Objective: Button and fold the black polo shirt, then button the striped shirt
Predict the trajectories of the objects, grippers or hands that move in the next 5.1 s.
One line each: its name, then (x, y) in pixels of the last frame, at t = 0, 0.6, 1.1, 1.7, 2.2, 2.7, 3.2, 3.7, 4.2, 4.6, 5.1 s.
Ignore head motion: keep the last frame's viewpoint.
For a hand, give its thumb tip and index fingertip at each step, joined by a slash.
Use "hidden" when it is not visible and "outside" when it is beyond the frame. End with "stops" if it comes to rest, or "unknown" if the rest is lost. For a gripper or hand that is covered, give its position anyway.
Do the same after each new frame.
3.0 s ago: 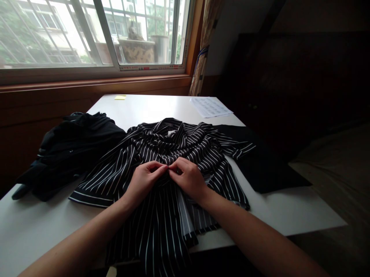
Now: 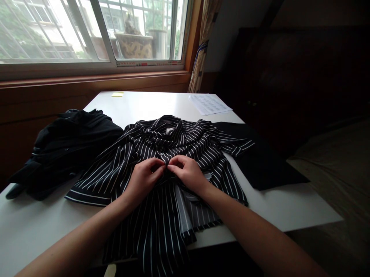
left hand: (164, 167)/(166, 167) (165, 164)/(164, 165) (162, 161)/(161, 163) (159, 169)/(164, 166) (159, 167)/(165, 155) (158, 155)/(160, 145) (149, 154)/(157, 148) (147, 149)/(154, 140) (164, 160)/(168, 156) (172, 164)/(173, 163) (168, 154)/(166, 155)
right hand: (169, 166)/(169, 168) (170, 163)/(170, 164) (175, 171)/(175, 173) (181, 168)/(175, 161) (186, 158)/(183, 151) (183, 171)/(188, 172) (203, 158)/(203, 159) (209, 142)/(208, 143) (215, 135)/(215, 134) (213, 136)/(212, 137) (212, 141)/(211, 143)

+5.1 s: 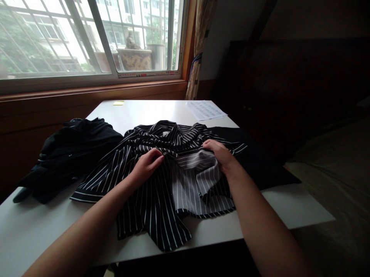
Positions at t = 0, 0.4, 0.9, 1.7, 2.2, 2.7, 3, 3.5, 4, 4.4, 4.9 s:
left hand: (163, 158)/(162, 159) (165, 159)/(166, 158) (165, 160)/(168, 157) (172, 166)/(170, 166) (170, 165)/(169, 165) (168, 163)/(169, 162) (168, 163)/(168, 163) (168, 164)/(168, 166) (170, 165)/(170, 162) (169, 166)/(173, 161) (168, 165)/(170, 164)
right hand: (204, 145)/(204, 147) (195, 153)/(194, 156) (195, 170)/(192, 164) (180, 160)/(179, 161) (177, 162)/(173, 162) (177, 162)/(172, 160) (176, 161)/(172, 160) stops

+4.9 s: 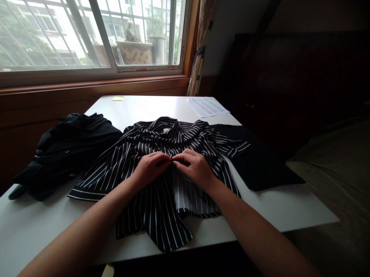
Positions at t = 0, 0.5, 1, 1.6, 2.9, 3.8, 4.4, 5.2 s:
left hand: (169, 163)/(170, 162) (168, 161)/(170, 160) (169, 161)/(170, 161) (158, 149)/(158, 149) (150, 144)/(150, 142) (148, 144)/(148, 142) (148, 145)/(149, 143) (150, 145)/(150, 144)
right hand: (176, 162)/(173, 159) (176, 161)/(174, 160) (178, 159)/(176, 160) (183, 154)/(183, 153) (180, 164)/(177, 159) (201, 150)/(185, 151) (187, 177)/(186, 188) (172, 171)/(175, 173)

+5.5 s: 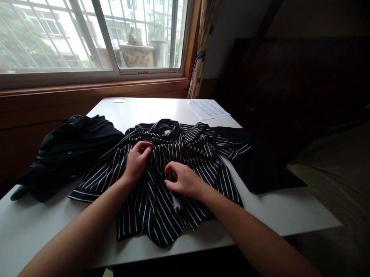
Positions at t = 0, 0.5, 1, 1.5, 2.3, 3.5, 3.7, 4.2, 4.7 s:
left hand: (151, 147)/(153, 146) (153, 155)/(157, 153) (157, 171)/(160, 169) (159, 169)/(162, 170) (169, 169)/(168, 169) (172, 168)/(170, 169) stops
right hand: (167, 183)/(168, 176) (183, 166)/(182, 166) (182, 167)/(181, 166) (175, 167)/(174, 165) (177, 163)/(178, 163) (176, 164)/(175, 166) (176, 164)/(175, 166) (176, 163)/(175, 165) (180, 159)/(176, 165)

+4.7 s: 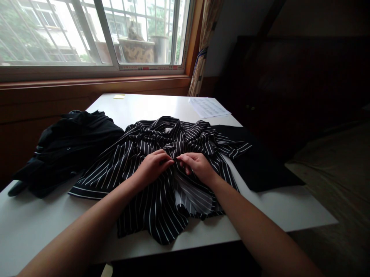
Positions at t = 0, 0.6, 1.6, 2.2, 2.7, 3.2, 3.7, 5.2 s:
left hand: (173, 162)/(172, 164) (174, 164)/(173, 165) (172, 161)/(173, 164) (171, 160)/(171, 165) (173, 161)/(173, 165) (171, 160)/(171, 166) (172, 161)/(172, 166) (170, 174)/(170, 177)
right hand: (181, 156)/(177, 162) (177, 164)/(176, 162) (176, 163)/(175, 161) (174, 162)/(175, 160) (175, 161)/(176, 160) (175, 162)/(175, 162) (176, 162)/(177, 162) (176, 168)/(175, 169)

